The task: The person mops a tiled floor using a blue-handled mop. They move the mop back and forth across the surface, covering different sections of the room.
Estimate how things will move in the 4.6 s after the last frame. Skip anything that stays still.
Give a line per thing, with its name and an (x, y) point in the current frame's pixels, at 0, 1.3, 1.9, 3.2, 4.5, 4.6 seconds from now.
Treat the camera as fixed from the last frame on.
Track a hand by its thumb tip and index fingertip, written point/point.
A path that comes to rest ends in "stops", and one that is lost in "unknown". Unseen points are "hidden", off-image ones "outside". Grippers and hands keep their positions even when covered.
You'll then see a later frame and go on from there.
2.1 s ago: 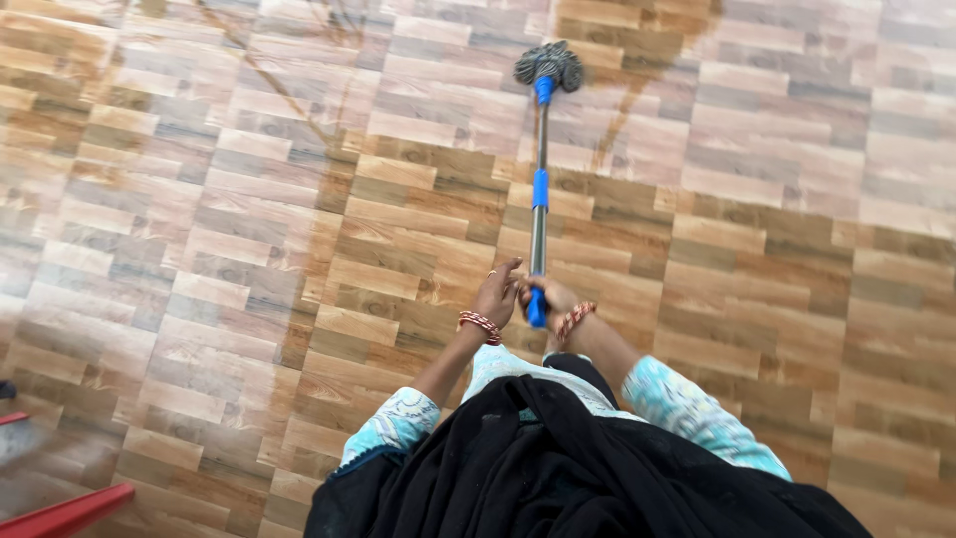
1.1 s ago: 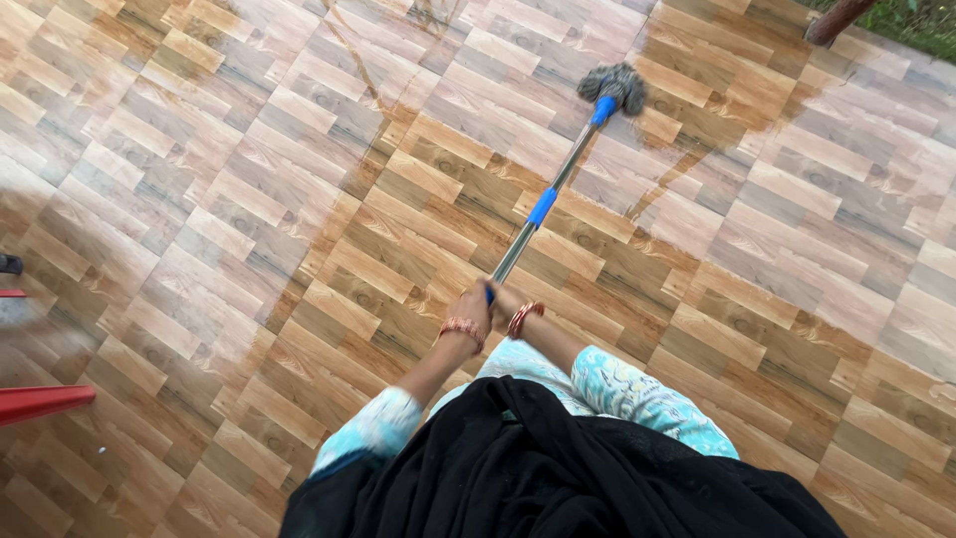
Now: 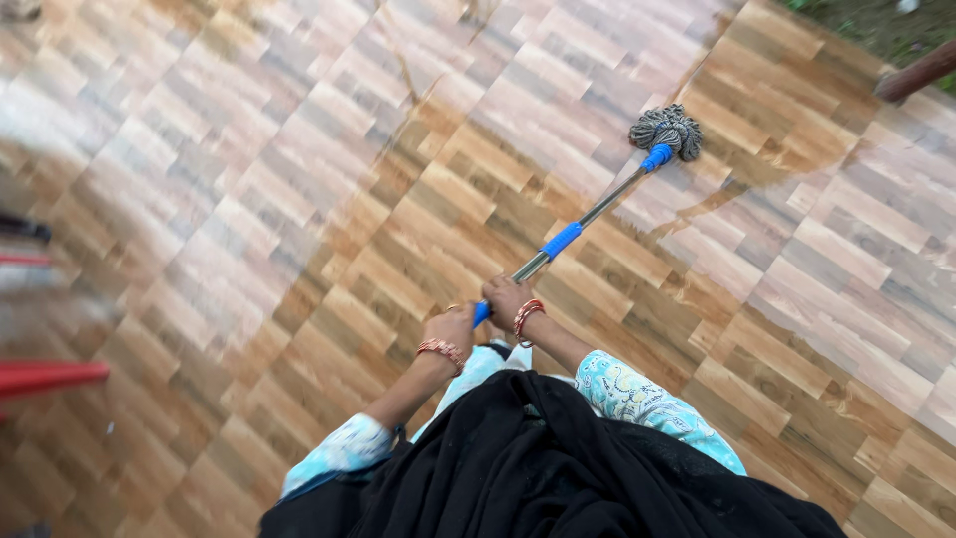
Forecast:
blue-handled mop with grey strings: (565, 238) (612, 238) (636, 275) (620, 223) (684, 237) (680, 230)
left hand: (468, 327)/(468, 306) (518, 315)/(530, 296) (559, 355)/(570, 331) (522, 306)/(533, 274) (649, 340)/(689, 331) (640, 330)/(679, 320)
right hand: (491, 307)/(489, 296) (534, 297)/(533, 291) (578, 335)/(582, 320) (544, 283)/(546, 274) (675, 355)/(669, 360) (669, 342)/(664, 347)

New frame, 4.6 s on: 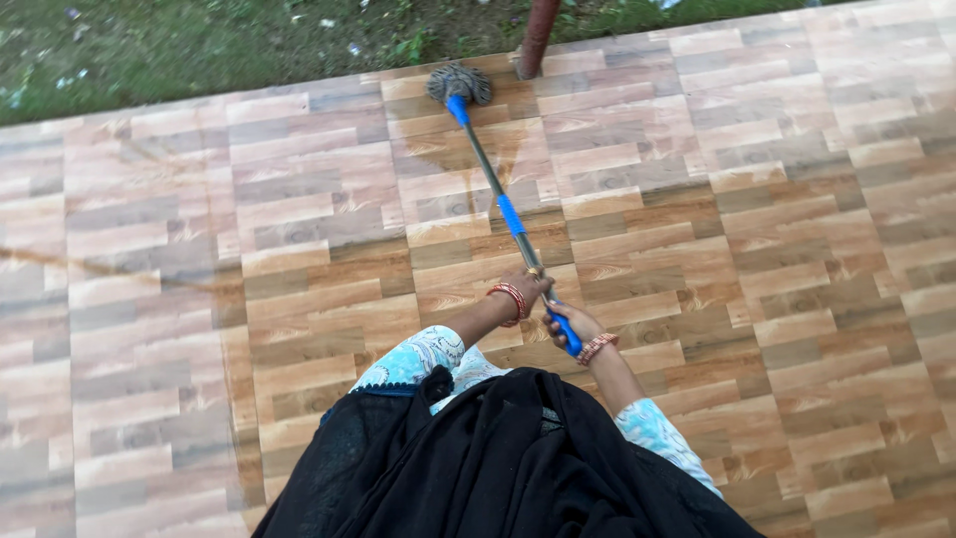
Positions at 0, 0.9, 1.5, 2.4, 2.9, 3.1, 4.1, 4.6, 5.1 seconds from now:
blue-handled mop with grey strings: (509, 214) (527, 228) (536, 278) (531, 265) (517, 251) (501, 229) (490, 233) (517, 268) (505, 237)
left hand: (527, 306)/(550, 281) (548, 331)/(567, 301) (578, 386)/(595, 368) (569, 370)/(585, 347) (539, 351)/(560, 328) (508, 327)/(530, 300) (500, 335)/(516, 317) (544, 375)/(565, 356) (525, 334)/(546, 312)
right hand: (550, 302)/(549, 308) (565, 341)/(571, 334) (596, 416)/(606, 391) (585, 394)/(594, 361) (555, 369)/(565, 350) (529, 340)/(537, 322) (501, 359)/(518, 335) (558, 403)/(572, 371) (536, 353)/(549, 333)

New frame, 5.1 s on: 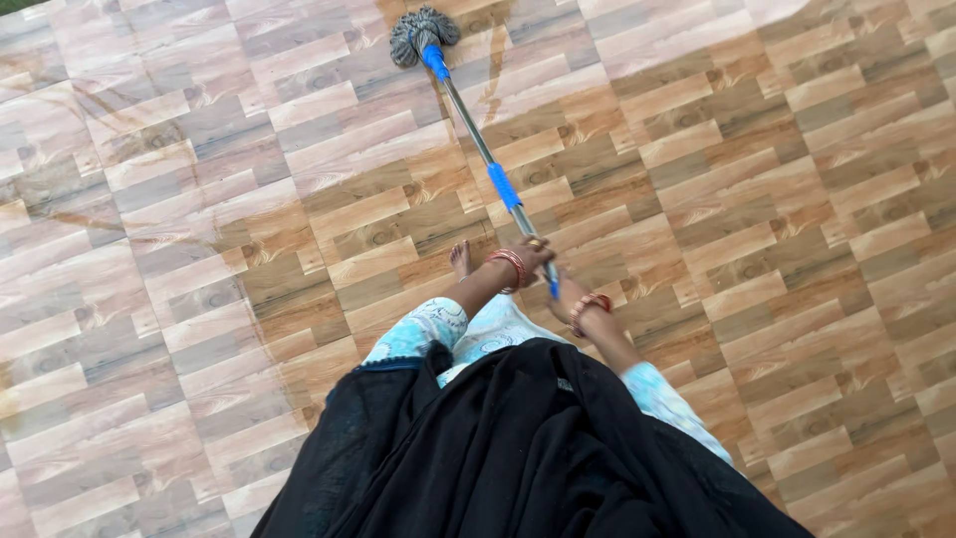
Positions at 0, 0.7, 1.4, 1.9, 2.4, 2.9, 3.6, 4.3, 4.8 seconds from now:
blue-handled mop with grey strings: (502, 184) (545, 257) (519, 205) (556, 244) (505, 167) (550, 242) (493, 169) (542, 252) (495, 183)
left hand: (535, 283)/(555, 257) (596, 368)/(623, 345) (561, 306)/(576, 287) (607, 359)/(634, 334) (531, 264)/(548, 235) (607, 343)/(628, 320) (517, 262)/(537, 237) (599, 356)/(625, 332) (528, 278)/(549, 255)
right hand: (549, 302)/(559, 279) (629, 399)/(637, 362) (571, 334)/(580, 303) (639, 388)/(646, 353) (541, 279)/(554, 257) (633, 370)/(641, 340) (526, 277)/(538, 265) (635, 381)/(640, 351) (541, 297)/(552, 280)

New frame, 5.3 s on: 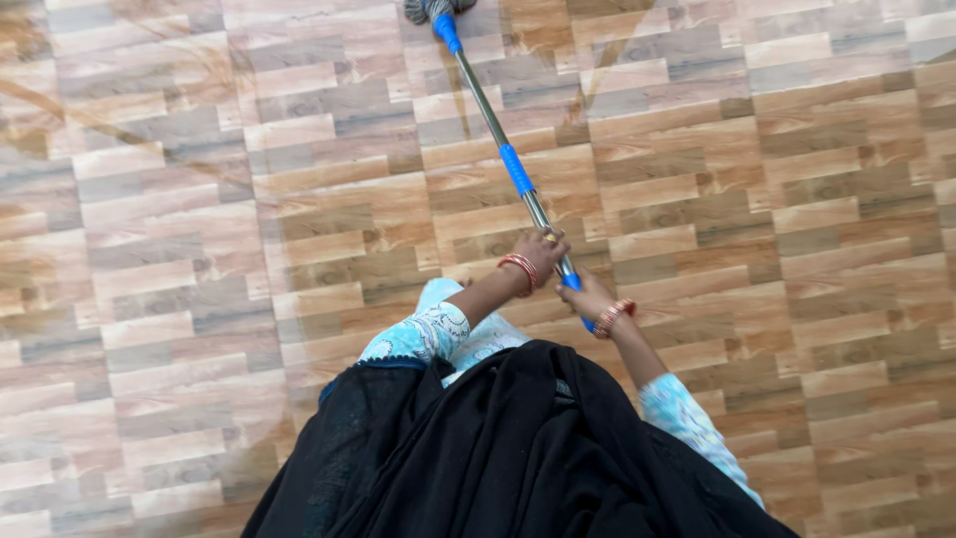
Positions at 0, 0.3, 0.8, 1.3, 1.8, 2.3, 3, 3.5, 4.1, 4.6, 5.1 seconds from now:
blue-handled mop with grey strings: (515, 167) (546, 221) (509, 173) (486, 131) (522, 186) (477, 112) (417, 168) (412, 138) (425, 179) (439, 151) (406, 241)
left hand: (551, 265)/(566, 244) (594, 329)/(619, 304) (542, 286)/(561, 250) (515, 241)/(535, 213) (582, 294)/(605, 273) (496, 227)/(498, 202) (408, 291)/(380, 279) (391, 258)/(381, 242) (385, 312)/(376, 286) (406, 268)/(401, 248) (331, 388)/(323, 355)
right hand: (555, 286)/(564, 279) (621, 352)/(627, 337) (544, 291)/(555, 272) (520, 238)/(523, 224) (598, 302)/(598, 302) (490, 207)/(487, 215) (391, 286)/(394, 299) (424, 203)/(394, 184) (409, 253)/(402, 245) (428, 221)/(421, 214) (372, 324)/(367, 309)

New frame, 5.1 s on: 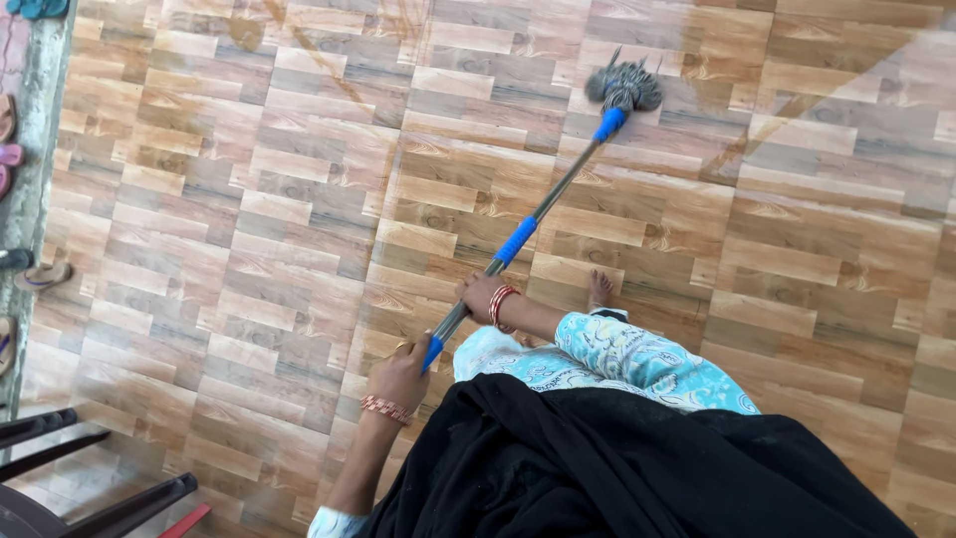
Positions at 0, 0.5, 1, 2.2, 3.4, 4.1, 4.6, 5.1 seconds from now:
blue-handled mop with grey strings: (518, 238) (535, 199) (565, 146) (537, 164) (643, 190) (648, 188) (643, 228) (630, 176)
left hand: (429, 363)/(426, 331) (447, 308)/(446, 282) (496, 248)/(499, 226) (453, 262)/(448, 253) (638, 300)/(674, 276) (670, 293)/(692, 272) (666, 335)/(687, 314) (632, 267)/(655, 244)
right hand: (470, 311)/(468, 297) (489, 281)/(481, 249) (520, 225)/(512, 209) (472, 241)/(468, 232) (637, 316)/(645, 317) (676, 317)/(679, 309) (663, 371)/(666, 346) (639, 285)/(647, 280)

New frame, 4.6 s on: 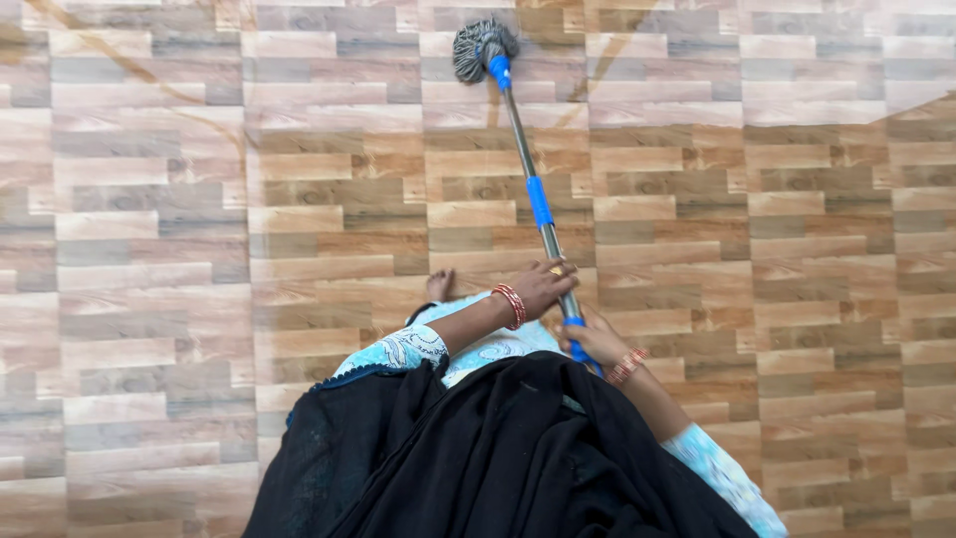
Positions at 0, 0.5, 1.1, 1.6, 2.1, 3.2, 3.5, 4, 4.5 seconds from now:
blue-handled mop with grey strings: (538, 199) (524, 148) (535, 235) (499, 156) (519, 188) (452, 140) (475, 173) (494, 221) (439, 122)
left hand: (559, 298)/(576, 278) (528, 236)/(548, 214) (579, 342)/(602, 316) (514, 258)/(535, 219) (560, 285)/(572, 263) (487, 230)/(501, 202) (537, 268)/(538, 243) (577, 318)/(578, 289) (497, 206)/(491, 187)
right hand: (558, 331)/(560, 308) (535, 253)/(542, 248) (604, 372)/(600, 358) (517, 263)/(520, 264) (572, 313)/(575, 306) (494, 247)/(499, 237) (544, 289)/(544, 281) (594, 347)/(585, 319) (502, 210)/(500, 215)

